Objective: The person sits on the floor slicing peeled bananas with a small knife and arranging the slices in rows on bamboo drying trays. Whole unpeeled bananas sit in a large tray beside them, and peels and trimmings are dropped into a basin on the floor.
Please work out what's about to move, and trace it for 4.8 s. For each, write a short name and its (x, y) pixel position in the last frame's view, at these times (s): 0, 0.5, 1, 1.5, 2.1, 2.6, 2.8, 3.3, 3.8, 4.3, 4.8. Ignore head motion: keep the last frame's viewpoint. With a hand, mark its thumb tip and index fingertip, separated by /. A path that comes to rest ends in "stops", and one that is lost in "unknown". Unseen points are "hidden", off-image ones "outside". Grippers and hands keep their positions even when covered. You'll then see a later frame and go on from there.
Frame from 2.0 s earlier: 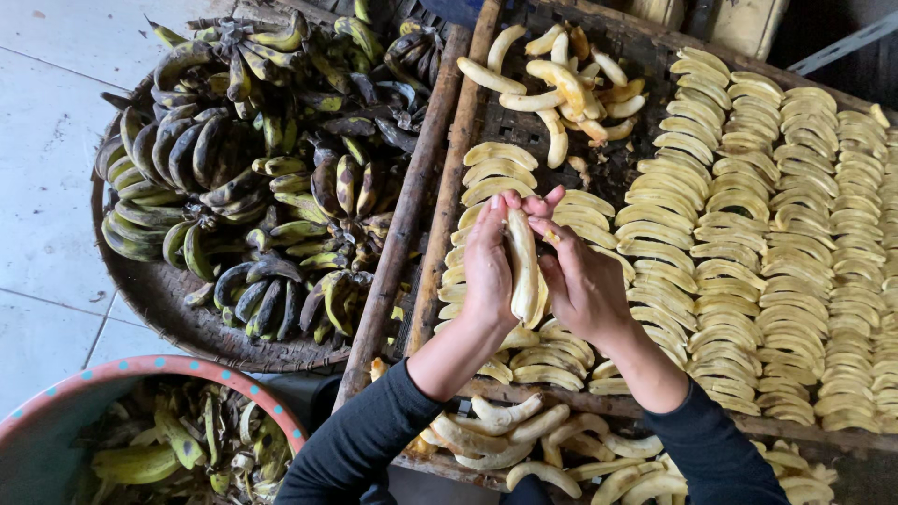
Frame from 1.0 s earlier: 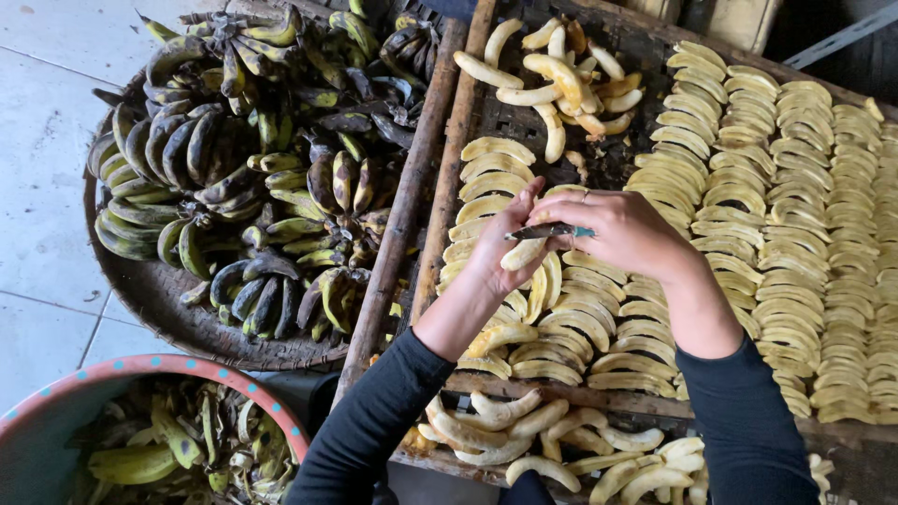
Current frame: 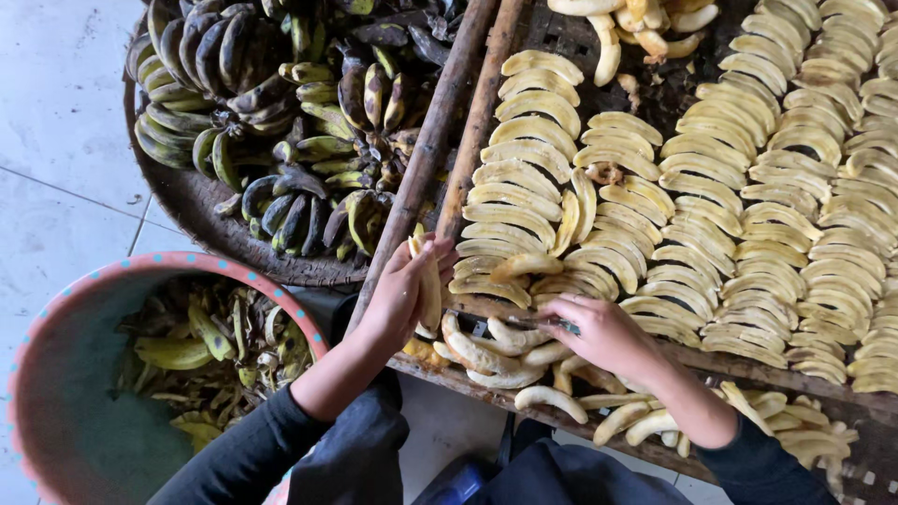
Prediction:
small knife with turquoise handle: (556, 324) (539, 226) (607, 80) (615, 60) (615, 63) (584, 75) (604, 51) (597, 53) (830, 205) (795, 438) (690, 349)
pale banana slice: (427, 283) (504, 263) (479, 85) (501, 69) (494, 69) (544, 47) (556, 32) (557, 35) (560, 26) stops
pale banana slice: hidden (512, 251) (557, 68) (561, 52) (550, 48) stops
left hand: (430, 244)/(440, 229) (498, 231)/(517, 207) (504, 95)/(496, 82) (506, 86)/(502, 70) (469, 40)/(475, 36) (532, 33)/(522, 24) (524, 37)/(518, 16) (514, 52)/(514, 15) (569, 47)/(579, 8) (809, 235)/(820, 218) (637, 209)/(642, 203)
right hand: (548, 331)/(543, 316) (508, 253)/(520, 240) (567, 96)/(570, 78) (585, 67)/(590, 47) (589, 51)/(594, 56) (552, 90)/(562, 72) (569, 59)/(583, 41) (602, 59)/(605, 41) (799, 191)/(802, 188) (771, 411)/(772, 407) (673, 347)/(696, 337)

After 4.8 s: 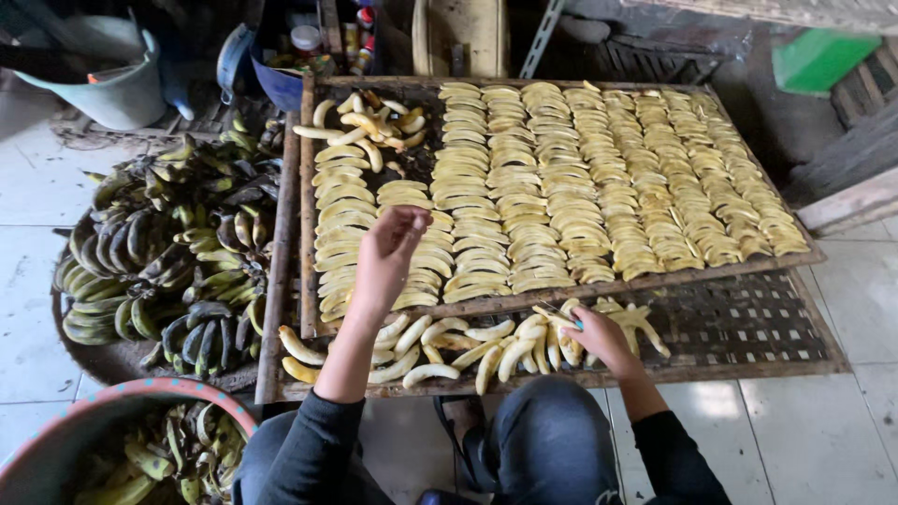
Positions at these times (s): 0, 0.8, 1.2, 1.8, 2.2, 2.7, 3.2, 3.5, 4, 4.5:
small knife with turquoise handle: (570, 323) (429, 173) (431, 171) (440, 164) (456, 235) (543, 271) (630, 354) (600, 365) (611, 354) (489, 176)
thin curved banana slice: (561, 318) (400, 182) stops
curved yellow banana slice: hidden hidden hidden hidden hidden hidden hidden (575, 321) (575, 323) (430, 156)
left hand: (418, 220)/(422, 217) (333, 204)/(322, 198) (317, 210)/(308, 203) (314, 220)/(310, 213) (310, 217)/(308, 210) (341, 230)/(339, 224) (398, 235)/(405, 237) (380, 234)/(388, 234) (385, 234)/(392, 233) (400, 246)/(404, 243)
right hand: (557, 326)/(570, 313) (412, 186)/(412, 183) (416, 179)/(416, 174) (420, 170)/(429, 171) (442, 248)/(448, 246) (524, 270)/(531, 270) (601, 349)/(615, 352) (578, 359)/(602, 357) (595, 344)/(608, 347) (473, 187)/(478, 182)

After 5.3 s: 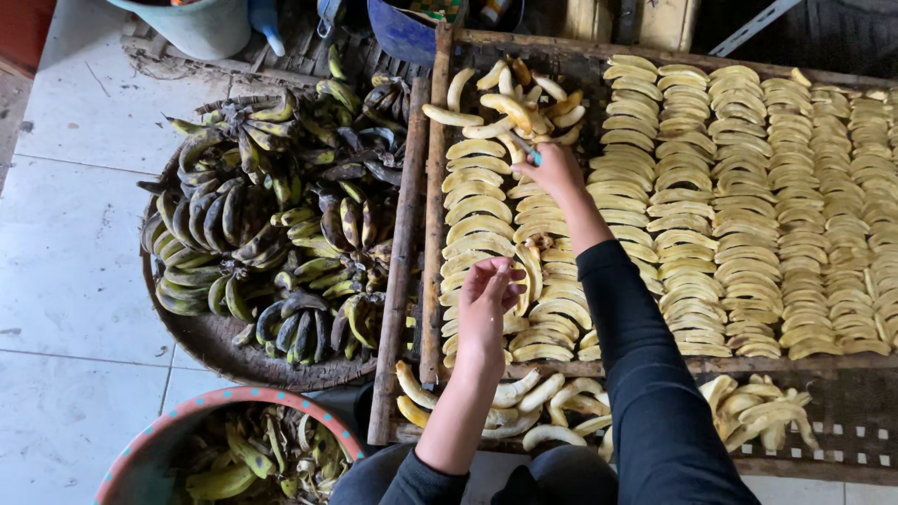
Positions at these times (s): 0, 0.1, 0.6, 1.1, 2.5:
small knife with turquoise handle: (532, 154) (522, 158) (563, 155) (651, 379) (526, 114)
curved yellow banana slice: (518, 151) (516, 151) (530, 175) (538, 176) (538, 176)
left hand: (504, 268)/(507, 267) (506, 268)/(509, 265) (498, 264)/(502, 258) (501, 261)/(505, 262) (455, 248)/(457, 248)
right hand: (505, 165)/(527, 157) (499, 166)/(525, 151) (537, 159)/(552, 172) (629, 386)/(626, 380) (511, 122)/(529, 104)

